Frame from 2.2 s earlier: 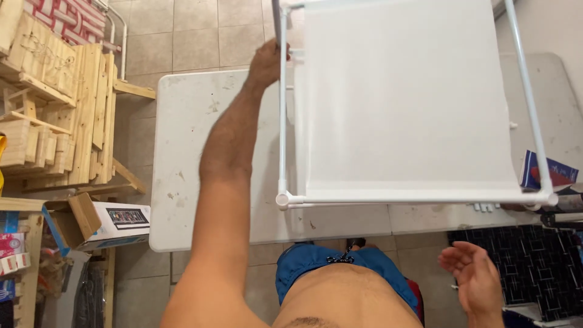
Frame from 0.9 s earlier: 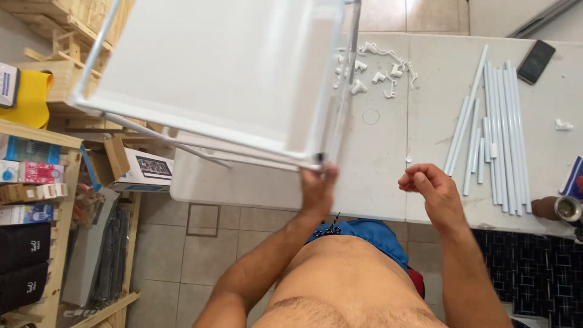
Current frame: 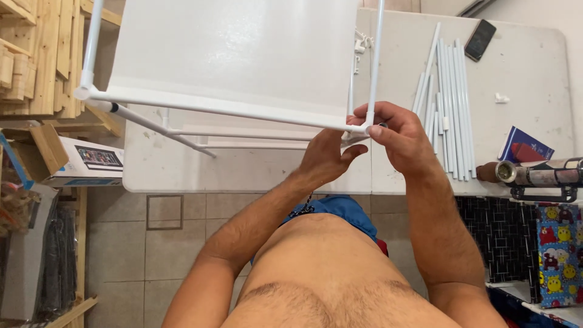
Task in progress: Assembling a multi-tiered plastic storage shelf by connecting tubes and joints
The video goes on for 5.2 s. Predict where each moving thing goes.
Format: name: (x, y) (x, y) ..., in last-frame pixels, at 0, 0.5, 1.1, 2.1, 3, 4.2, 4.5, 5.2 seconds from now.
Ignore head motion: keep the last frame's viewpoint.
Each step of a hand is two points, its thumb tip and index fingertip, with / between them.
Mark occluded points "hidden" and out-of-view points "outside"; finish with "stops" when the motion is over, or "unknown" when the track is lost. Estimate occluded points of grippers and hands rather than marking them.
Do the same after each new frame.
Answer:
white tiered shelf frame with fabric panels: (232, 68) (248, 64) (249, 70) (290, 73) (282, 82) (254, 90) (250, 78) (243, 113)
left hand: (367, 148)/(355, 135) (365, 142)/(362, 141) (366, 141)/(361, 141) (249, 145)/(239, 143) (136, 110)/(170, 146) (130, 124)/(175, 127) (161, 134)/(169, 126) (161, 126)/(175, 132)
right hand: (371, 129)/(357, 110) (406, 117)/(400, 77) (405, 120)/(401, 84) (411, 119)/(389, 109) (435, 113)/(427, 122) unknown

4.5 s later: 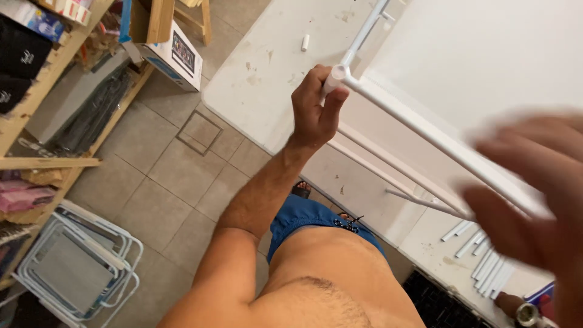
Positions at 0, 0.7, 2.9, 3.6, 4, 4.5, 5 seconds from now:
white tiered shelf frame with fabric panels: (469, 100) (433, 126) (506, 88) (541, 56) (483, 85) (411, 163) outside
left hand: (340, 90)/(338, 84) (337, 81)/(330, 91) (452, 57)/outside (430, 57)/outside (400, 20)/(367, 6) (213, 209)/(199, 175) outside
right hand: (463, 190)/(493, 143) (330, 83)/(344, 66) outside (559, 194)/(582, 135) outside outside/(576, 288) outside/(384, 307)

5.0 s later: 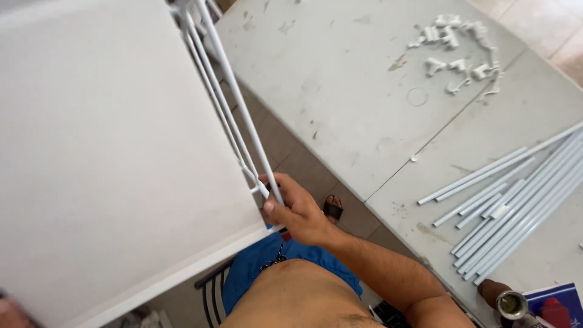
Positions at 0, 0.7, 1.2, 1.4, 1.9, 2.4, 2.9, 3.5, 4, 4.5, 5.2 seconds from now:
white tiered shelf frame with fabric panels: (118, 159) (200, 174) (244, 169) (257, 168) (261, 196) (257, 189) (259, 184) (258, 182) (266, 176) (282, 173) (263, 187)
left hand: (25, 290)/(3, 278) (165, 217)/(161, 210) (213, 197)/(210, 191) (228, 192)/(223, 185) (234, 212)/(226, 205) (235, 212)/(223, 203) (231, 153)/(217, 144) (229, 155)/(217, 146) (226, 150)/(221, 142) (216, 139)/(207, 129) (252, 221)/(236, 204)
right hand: (269, 206)/(260, 180) (270, 201)/(271, 201) (296, 191)/(297, 191) (304, 189)/(305, 187) (302, 202)/(309, 202) (299, 204)/(307, 197) (277, 158)/(288, 144) (281, 117)/(283, 109) (301, 161)/(312, 151) (303, 202)/(315, 193) (301, 200)/(315, 190)

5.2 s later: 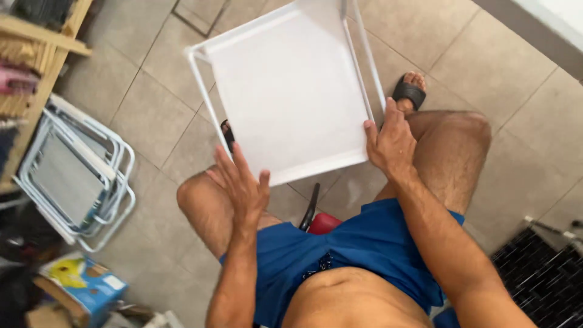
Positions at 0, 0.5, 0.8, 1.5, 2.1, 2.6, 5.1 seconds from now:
white tiered shelf frame with fabric panels: (290, 91) (283, 146) (289, 139) (286, 134) (298, 133) (294, 117) (298, 111)
left hand: (270, 172)/(233, 144) (247, 174)/(218, 157) (247, 167)/(222, 156) (189, 158)/(170, 146) (227, 167)/(217, 157) (219, 108)/(217, 98) unknown
right hand: (367, 121)/(390, 98) (362, 130)/(379, 87) (371, 120)/(399, 82) (390, 144)/(408, 115) (398, 203)/(395, 174) outside outside

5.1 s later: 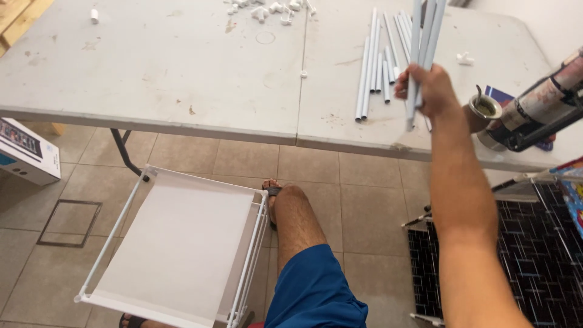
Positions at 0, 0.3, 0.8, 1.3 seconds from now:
bunch of long white tubes: (423, 50) (298, 103) (142, 236) (142, 215)
right hand: (407, 66)/(406, 72) (290, 175)/(282, 163) (181, 300)/(189, 289) (164, 271)/(165, 268)

